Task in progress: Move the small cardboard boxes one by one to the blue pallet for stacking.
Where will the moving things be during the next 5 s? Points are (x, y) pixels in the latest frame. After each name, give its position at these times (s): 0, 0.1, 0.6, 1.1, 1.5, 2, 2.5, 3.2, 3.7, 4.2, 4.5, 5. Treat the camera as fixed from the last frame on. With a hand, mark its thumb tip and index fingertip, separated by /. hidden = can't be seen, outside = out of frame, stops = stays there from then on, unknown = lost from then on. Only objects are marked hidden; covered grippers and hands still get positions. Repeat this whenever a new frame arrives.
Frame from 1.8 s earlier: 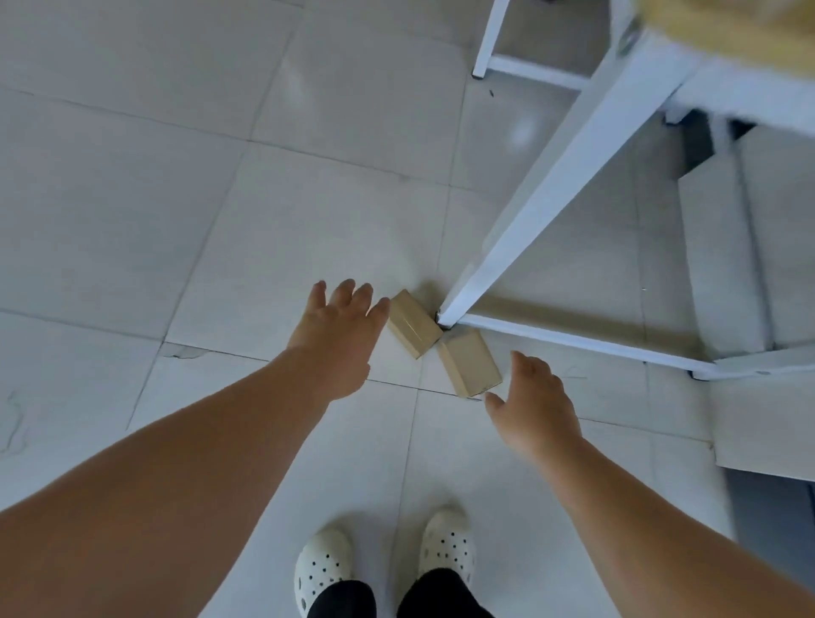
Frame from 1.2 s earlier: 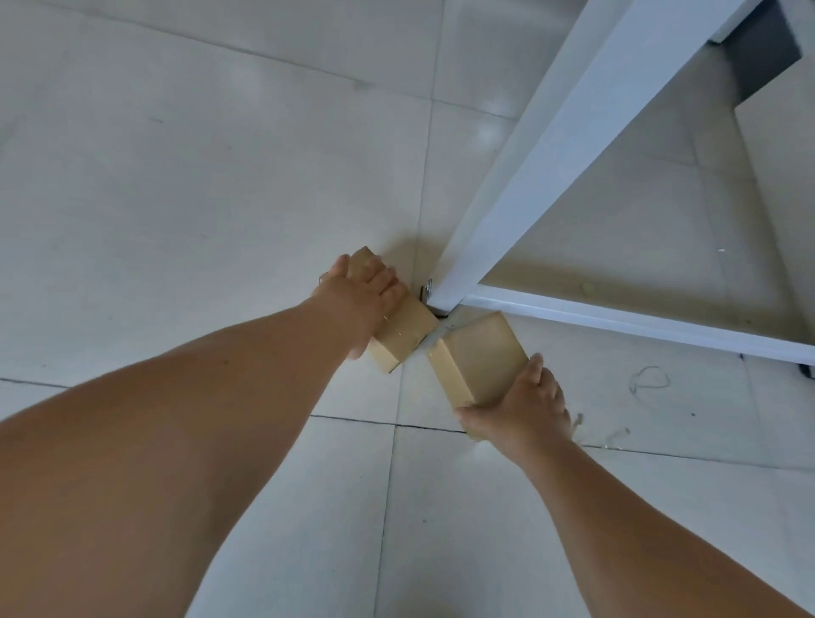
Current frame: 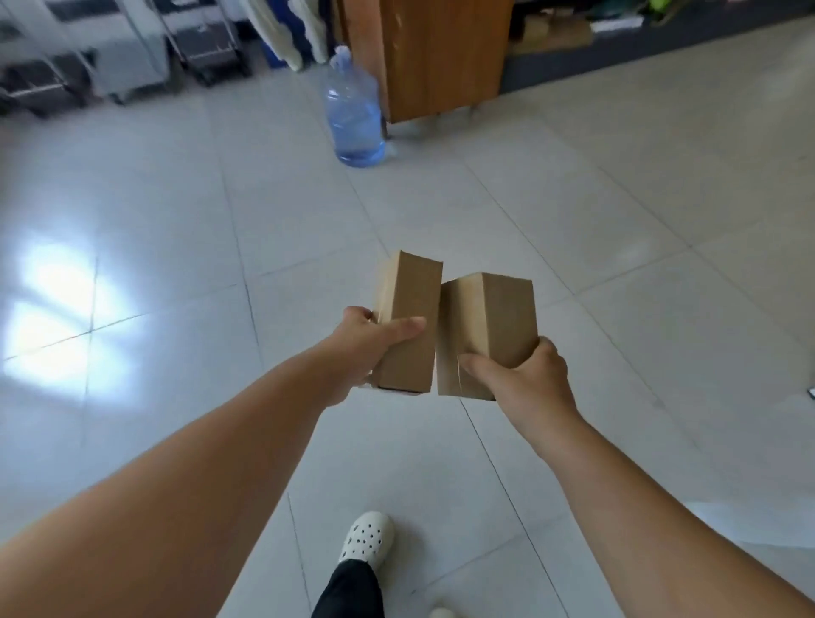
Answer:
slim cardboard box with white label: (407, 321) (348, 327) hidden hidden hidden hidden hidden outside outside outside outside outside
cardboard box with wrinkled white label and black print: (486, 334) (450, 324) outside hidden hidden hidden hidden outside outside outside outside outside
left hand: (420, 321)/(384, 317) (367, 316)/(338, 331) unknown
right hand: (461, 354)/(514, 339) (426, 354)/(482, 325) outside unknown

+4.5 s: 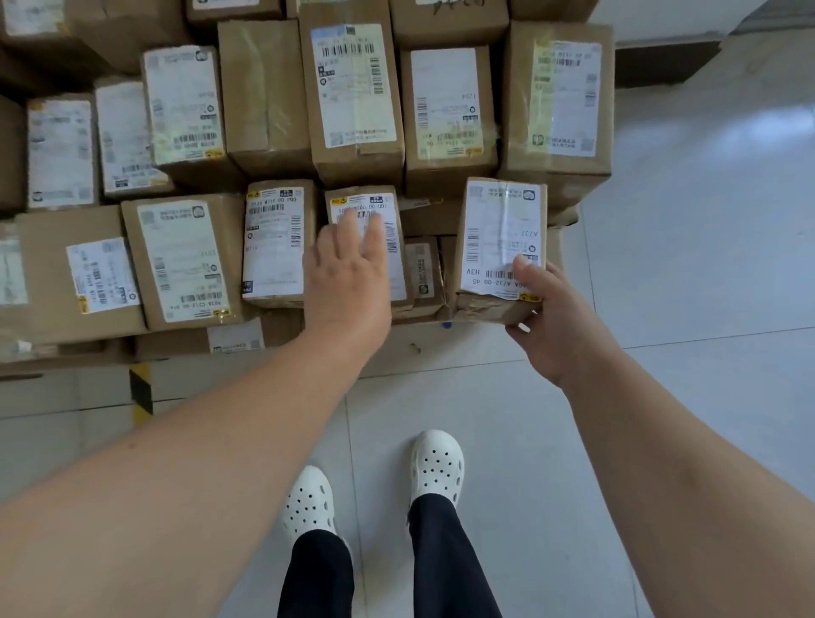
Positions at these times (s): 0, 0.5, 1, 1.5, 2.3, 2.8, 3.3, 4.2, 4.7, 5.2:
slim cardboard box with white label: (369, 242) (373, 247) (373, 247) (367, 238) (364, 236) (359, 226) (368, 231) (372, 241) stops
cardboard box with wrinkled white label and black print: (502, 250) (532, 266) (558, 283) (496, 267) (440, 231) (437, 222) (451, 219) stops
left hand: (365, 285)/(372, 212) (433, 294)/(435, 295) (420, 423)/(438, 426) (375, 308)/(402, 238) (354, 285)/(364, 219) (356, 290)/(364, 217) (347, 297)/(375, 227) (283, 317)/(245, 218) outside (131, 343)/(71, 242)
right hand: (509, 264)/(512, 255) (552, 293)/(536, 275) (574, 316)/(558, 297) (507, 291)/(503, 277) (469, 229)/(453, 231) (393, 269)/(474, 207) (415, 266)/(491, 208) (336, 282)/(409, 217) (90, 377)/(108, 266) (214, 314)/(153, 237)

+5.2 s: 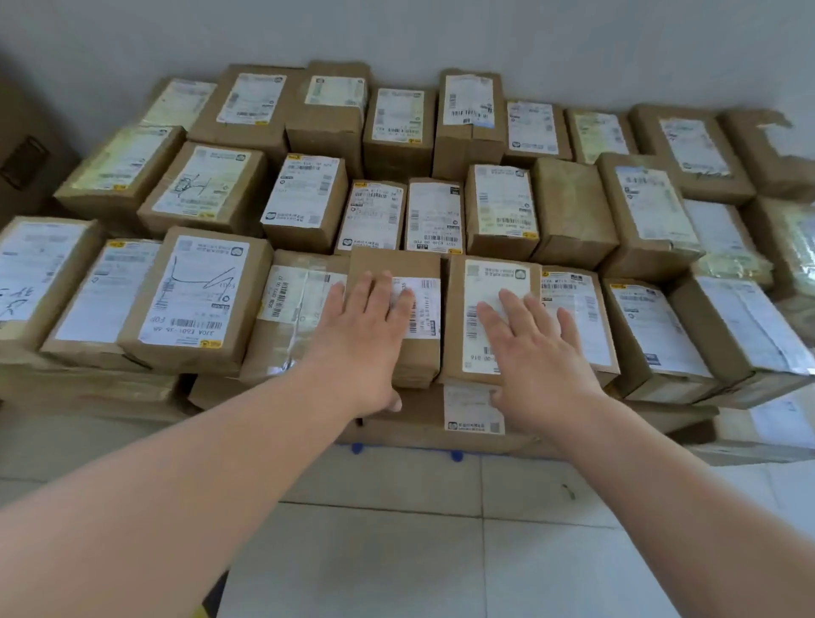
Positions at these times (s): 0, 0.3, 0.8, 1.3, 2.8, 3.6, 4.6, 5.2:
cardboard box with small off-center label: (397, 313) (397, 313) (397, 313) (397, 313) (402, 306) (387, 290) (408, 344) (393, 324)
cardboard box with large pale green label: (493, 319) (493, 319) (493, 319) (493, 319) (495, 320) (488, 350) (499, 367) (516, 352)
left hand: (403, 390)/(407, 276) (408, 364)/(419, 265) (387, 383)/(383, 265) (273, 390)/(250, 257) (396, 368)/(436, 302) (389, 368)/(379, 266) (389, 434)/(402, 355) (509, 427)/(522, 339)
right hand: (501, 376)/(485, 286) (487, 357)/(481, 271) (447, 381)/(456, 273) (281, 384)/(282, 268) (452, 352)/(501, 280) (448, 377)/(496, 311) (501, 415)/(504, 339) (595, 389)/(585, 313)

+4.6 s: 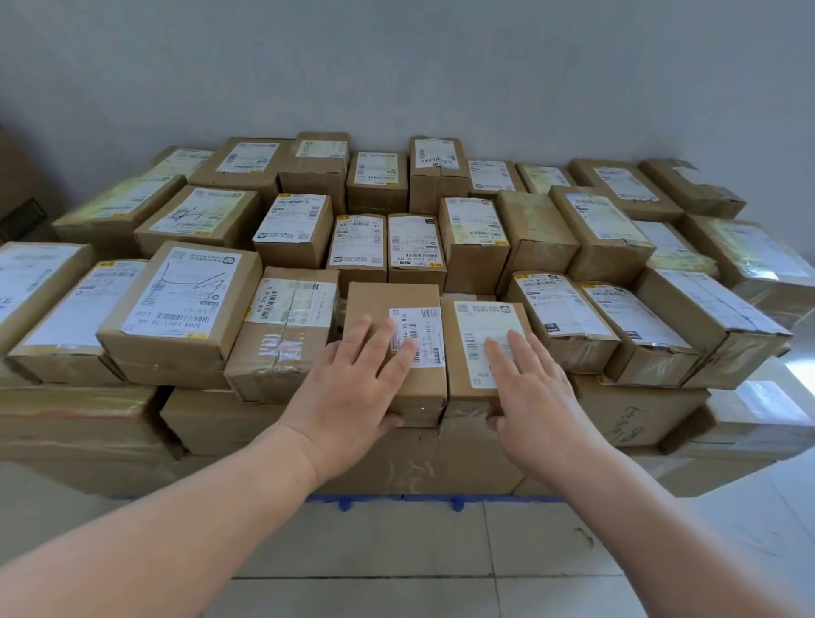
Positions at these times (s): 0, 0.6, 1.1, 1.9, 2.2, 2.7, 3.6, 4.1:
cardboard box with wrinkled white label and black print: (713, 321) (713, 321) (713, 321) (757, 355) (762, 342) (711, 334) (711, 325) (727, 327)
cardboard box with small off-center label: (396, 349) (403, 333) stops
left hand: (382, 442)/(392, 350) (507, 411)/(507, 318) (546, 419)/(515, 318) (754, 377)/(728, 305) (734, 383)/(697, 300) (674, 370)/(658, 302) (735, 357)/(767, 305) (744, 364)/(752, 286)
right hand: (498, 403)/(490, 322) (585, 363)/(561, 294) (593, 370)/(570, 317) (774, 357)/outside (758, 375)/outside (728, 363)/(788, 324) (770, 420)/outside (771, 422)/outside

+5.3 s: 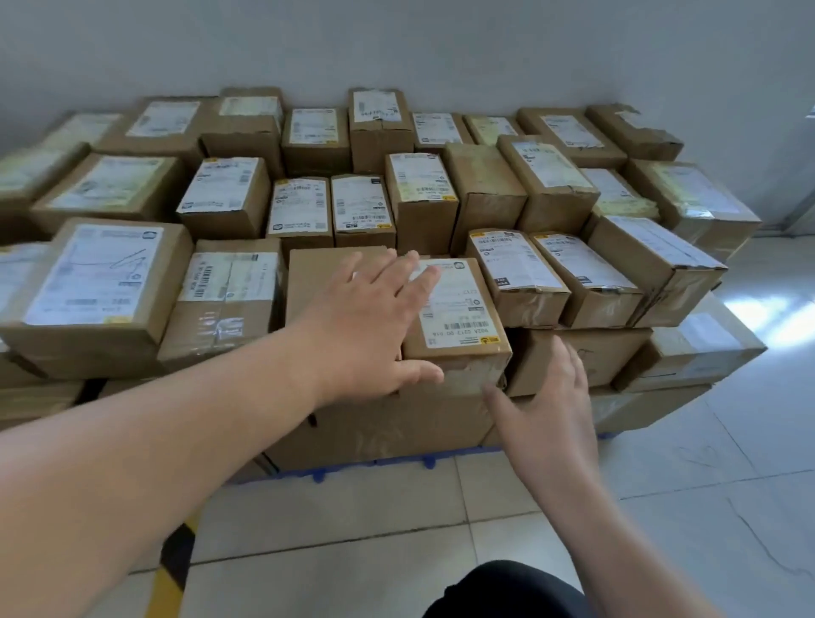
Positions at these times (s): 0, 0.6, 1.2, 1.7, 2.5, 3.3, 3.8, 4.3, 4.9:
cardboard box with check mark and 10 on label: (99, 291) (99, 291) (100, 294) (124, 300) (111, 285) (128, 287) stops
narrow cardboard box covered by white label: hidden outside outside outside outside outside (13, 297) stops
left hand: (448, 363)/(439, 251) (117, 400)/(81, 250) (76, 358)/(65, 267) (58, 336)/(61, 280) outside outside outside outside outside
right hand: (486, 384)/(557, 329) (204, 400)/(213, 298) (160, 347)/(172, 272) (121, 337)/(147, 288) outside/(26, 269) outside (40, 482)/outside outside outside

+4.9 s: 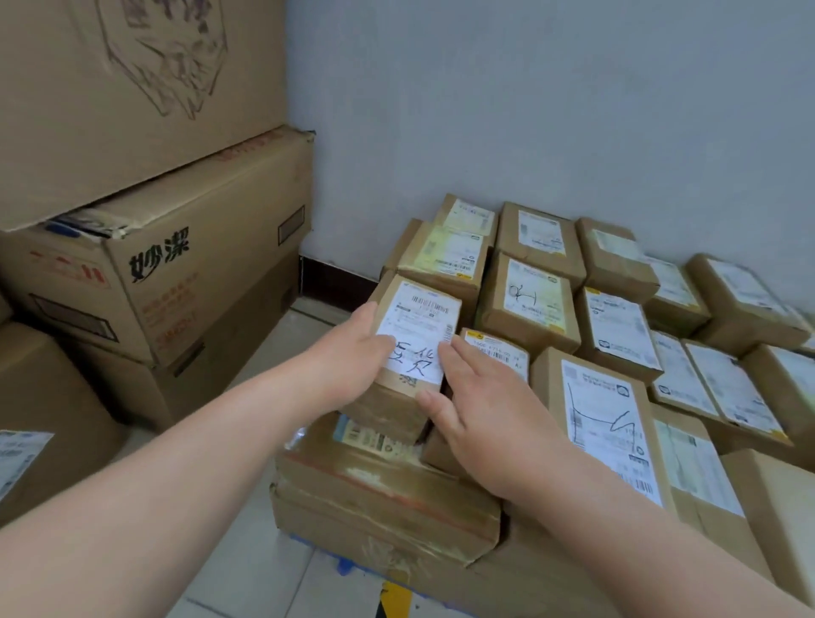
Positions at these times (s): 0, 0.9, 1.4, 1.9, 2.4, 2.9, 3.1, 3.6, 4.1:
cardboard box with handwritten Chinese characters on label: (407, 350) (407, 334) (407, 334) (407, 334) (407, 334) hidden hidden hidden hidden
left hand: (389, 329)/(399, 301) (493, 276)/(474, 226) (746, 318)/(717, 250) outside unknown
right hand: (418, 382)/(439, 331) (538, 314)/(555, 284) (795, 359)/(785, 325) outside unknown

